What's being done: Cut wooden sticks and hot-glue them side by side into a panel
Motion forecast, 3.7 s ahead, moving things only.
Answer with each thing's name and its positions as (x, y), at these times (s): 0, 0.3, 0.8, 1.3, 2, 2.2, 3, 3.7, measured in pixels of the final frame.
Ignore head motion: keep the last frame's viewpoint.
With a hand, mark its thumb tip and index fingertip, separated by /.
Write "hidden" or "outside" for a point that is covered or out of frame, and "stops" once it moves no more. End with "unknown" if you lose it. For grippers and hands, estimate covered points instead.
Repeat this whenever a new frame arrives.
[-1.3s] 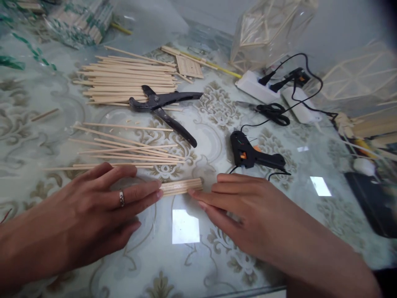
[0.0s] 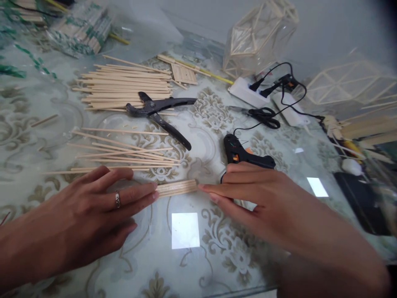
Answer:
flat bundle of wooden sticks: (162, 190) (161, 191) (160, 191) (160, 190) (160, 191) (160, 191) (147, 194) (147, 194)
left hand: (129, 212)/(155, 197) (128, 212)/(154, 197) (128, 211)/(154, 198) (128, 210)/(154, 197) (130, 213)/(155, 197) (130, 212)/(155, 196) (115, 204)/(141, 193) (98, 207)/(117, 210)
right hand: (210, 190)/(208, 207) (203, 195)/(204, 210) (203, 197)/(203, 212) (191, 181)/(185, 179) (186, 186)/(185, 188) (186, 183)/(185, 187) (184, 182)/(186, 188) (190, 184)/(188, 183)

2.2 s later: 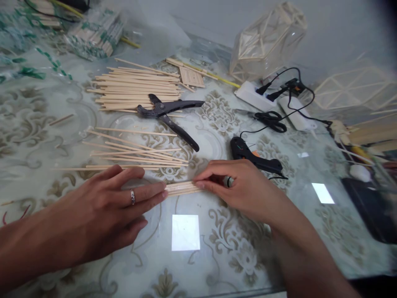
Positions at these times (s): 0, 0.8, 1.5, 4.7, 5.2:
flat bundle of wooden sticks: (169, 190) (158, 192) (157, 192) (161, 191) (162, 189)
left hand: (142, 208)/(166, 194) (129, 200)/(154, 190) (112, 202)/(130, 206) unknown
right hand: (194, 183)/(193, 187) (193, 182)/(195, 187) (199, 184)/(196, 183) (200, 182)/(191, 177) (199, 179)/(191, 177)

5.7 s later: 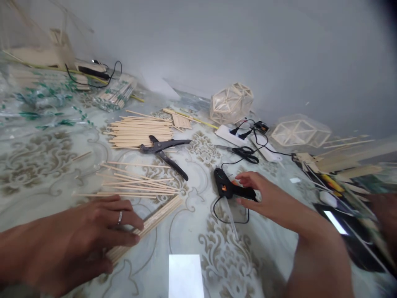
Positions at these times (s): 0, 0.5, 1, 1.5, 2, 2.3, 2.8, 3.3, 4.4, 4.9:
flat bundle of wooden sticks: (148, 226) (145, 232) (148, 244) (146, 246) (147, 247) (147, 247) (146, 249) stops
black hot glue gun: (228, 186) (249, 162) (204, 182) (202, 181) (204, 192) (209, 198) (227, 166) (207, 190) (222, 165) (269, 141)
left hand: (118, 246)/(148, 245) (121, 296)/(141, 262) outside/(160, 262) outside/(160, 256) outside/(149, 262) outside/(150, 262) outside/(154, 258) outside/(151, 260) outside/(154, 257) outside/(151, 257)
right hand: (234, 194)/(234, 180) (247, 175)/(236, 175) (215, 184)/(221, 186) (218, 194)/(204, 187) (203, 203)/(195, 187) (202, 201)/(196, 186) (235, 188)/(237, 161) (215, 202)/(224, 197) (234, 193)/(229, 180) (287, 169)/(282, 143)

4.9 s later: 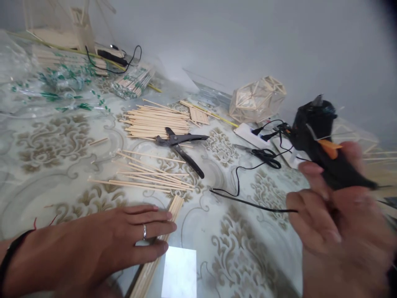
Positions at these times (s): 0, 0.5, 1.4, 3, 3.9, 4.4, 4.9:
black hot glue gun: (319, 141) (281, 167) (228, 203) (224, 207) (223, 210) stops

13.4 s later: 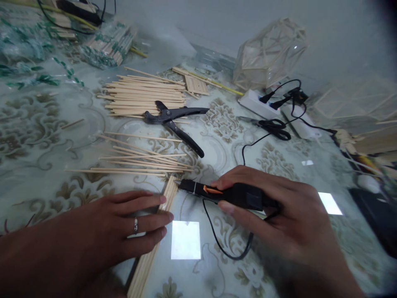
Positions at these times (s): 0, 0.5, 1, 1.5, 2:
black hot glue gun: (223, 194) (223, 197) (221, 204) (223, 207) (222, 209)
left hand: (125, 296)/(170, 238) outside/(170, 240) (130, 297)/(171, 237) outside/(169, 236) outside/(169, 238)
right hand: (220, 199)/(221, 194) (221, 204)/(221, 197) (221, 210)/(216, 201) (224, 212)/(218, 205) (221, 215)/(216, 207)

